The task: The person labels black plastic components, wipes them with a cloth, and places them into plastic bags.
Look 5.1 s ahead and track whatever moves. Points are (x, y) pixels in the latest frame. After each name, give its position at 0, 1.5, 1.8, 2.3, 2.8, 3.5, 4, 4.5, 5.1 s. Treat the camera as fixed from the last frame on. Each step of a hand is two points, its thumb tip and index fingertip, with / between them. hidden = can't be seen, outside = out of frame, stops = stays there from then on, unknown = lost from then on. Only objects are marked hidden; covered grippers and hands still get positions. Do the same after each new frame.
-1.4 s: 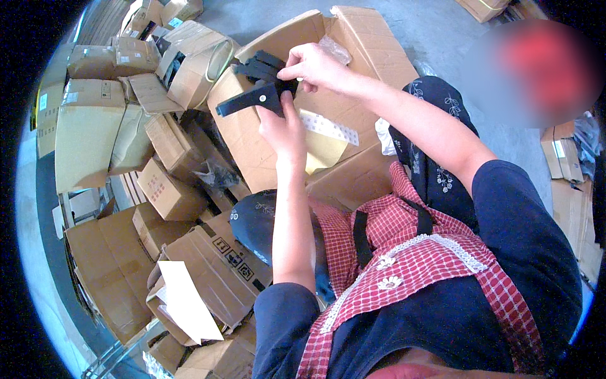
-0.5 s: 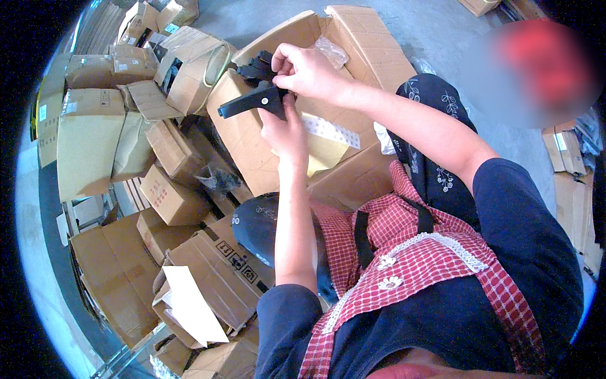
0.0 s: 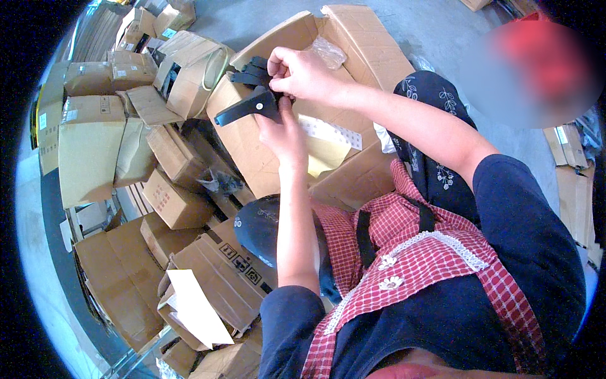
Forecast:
stack of black plastic components: (263, 102) (265, 99) (266, 99) (275, 93) (284, 92) (286, 89) (278, 97) (287, 68) (300, 119)
sticker sheet with yellow backing: (328, 142) (325, 151) (326, 151) (327, 147) (320, 160) (323, 153) stops
left hand: (285, 98)/(274, 93) (278, 101)/(271, 95) (281, 102)/(276, 96) (293, 96)/(282, 96) (304, 96)/(294, 92) (312, 110)/(307, 112) (270, 104)/(284, 90) (257, 114)/(280, 97) (296, 117)/(305, 113)
right hand: (273, 83)/(275, 72) (280, 83)/(283, 64) (285, 86)/(283, 64) (287, 79)/(285, 66) (279, 101)/(276, 81) (281, 107)/(282, 87) (269, 105)/(262, 89) (287, 63)/(275, 62) (304, 107)/(271, 98)

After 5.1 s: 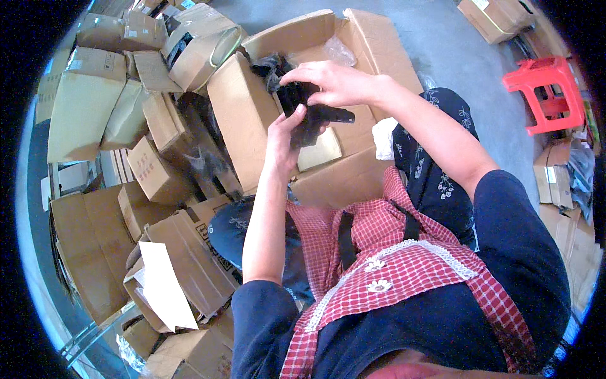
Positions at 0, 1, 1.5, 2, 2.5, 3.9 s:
stack of black plastic components: (305, 109) (274, 92) (277, 95) (289, 96) (295, 101) (293, 107)
left hand: (301, 107)/(310, 104) (244, 96)/(265, 93) (242, 96)/(265, 85) (257, 96)/(275, 101) (277, 99)/(298, 92) (279, 98)/(297, 96)
right hand: (312, 98)/(282, 82) (305, 74)/(293, 68) (305, 76)/(293, 74) (311, 79)/(304, 77) (311, 86)/(303, 80) (329, 112)/(325, 121)

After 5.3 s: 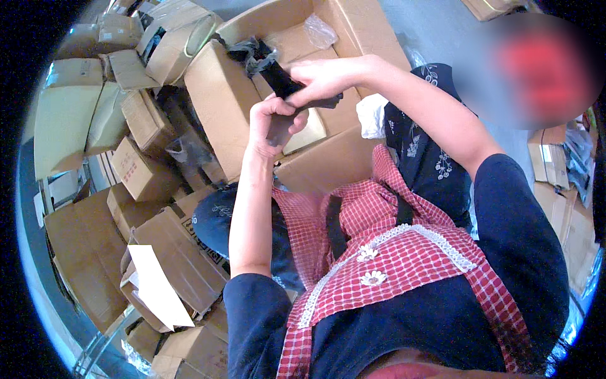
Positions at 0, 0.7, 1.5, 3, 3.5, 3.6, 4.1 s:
stack of black plastic components: (287, 95) (247, 84) (271, 92) (285, 97) (245, 89) (254, 86) (300, 83)
white cloth: (372, 116) (372, 116) (372, 116) (312, 95) (340, 63) (326, 35) (299, 41)
left hand: (288, 106)/(300, 92) (251, 97)/(252, 63) (250, 110)/(294, 55) (284, 104)/(290, 90) (247, 102)/(242, 72) (262, 101)/(239, 62) (300, 92)/(270, 45)
right hand: (293, 106)/(294, 96) (302, 94)/(271, 82) (310, 30)/(297, 36) (309, 89)/(304, 80) (329, 55)/(317, 39) (325, 22)/(313, 14) (288, 31)/(288, 21)

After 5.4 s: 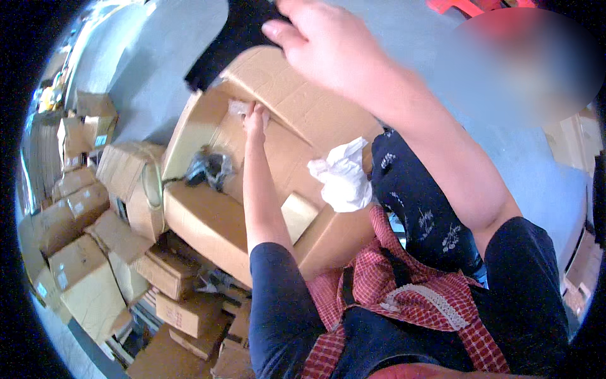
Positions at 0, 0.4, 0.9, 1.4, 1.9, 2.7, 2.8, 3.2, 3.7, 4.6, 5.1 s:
stack of black plastic components: (241, 28) (248, 26) (175, 124) (174, 178) (191, 199) (220, 238) (220, 240) (233, 229) (197, 195) (234, 213) (261, 249)
clear plastic bag: (246, 112) (191, 101) (230, 239) (227, 231) (234, 229) (227, 241) (226, 241) (240, 234) (197, 195) (231, 213) (257, 254)
left hand: (259, 105)/(256, 101) (212, 131)/(217, 124) (212, 248)/(216, 246) (192, 257)/(191, 239) (213, 251)/(197, 239) (196, 242)/(208, 235) (189, 246)/(197, 234) (216, 237)/(205, 228) (209, 249)/(184, 254) (205, 233)/(221, 241) (239, 271)/(251, 281)
right hand: (265, 28)/(273, 23) (283, 11)/(297, 13) (192, 104)/(205, 95) (187, 188)/(192, 191) (205, 203)/(209, 200) (231, 227)/(216, 222) (233, 228)/(220, 221) (238, 212)/(235, 202) (225, 194)/(228, 195) (239, 207)/(218, 180) (265, 229)/(251, 232)

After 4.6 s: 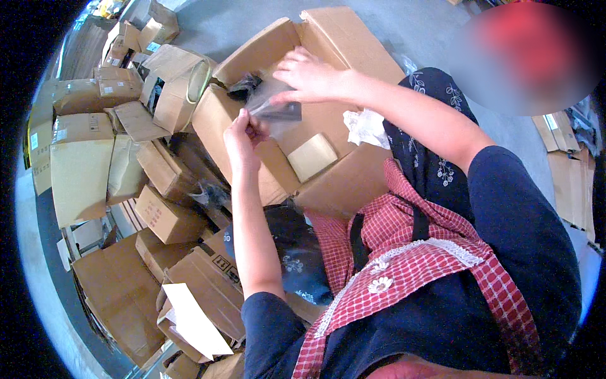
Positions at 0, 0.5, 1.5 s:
stack of black plastic components: (278, 104) (293, 138) (454, 127)
clear plastic bag: (275, 104) (289, 138) (451, 126)
left hand: (243, 109)/(254, 123) (269, 138)/(273, 159) (261, 106)/(256, 98)
right hand: (284, 103)/(276, 76) (302, 127)/(284, 130) (475, 119)/(475, 117)

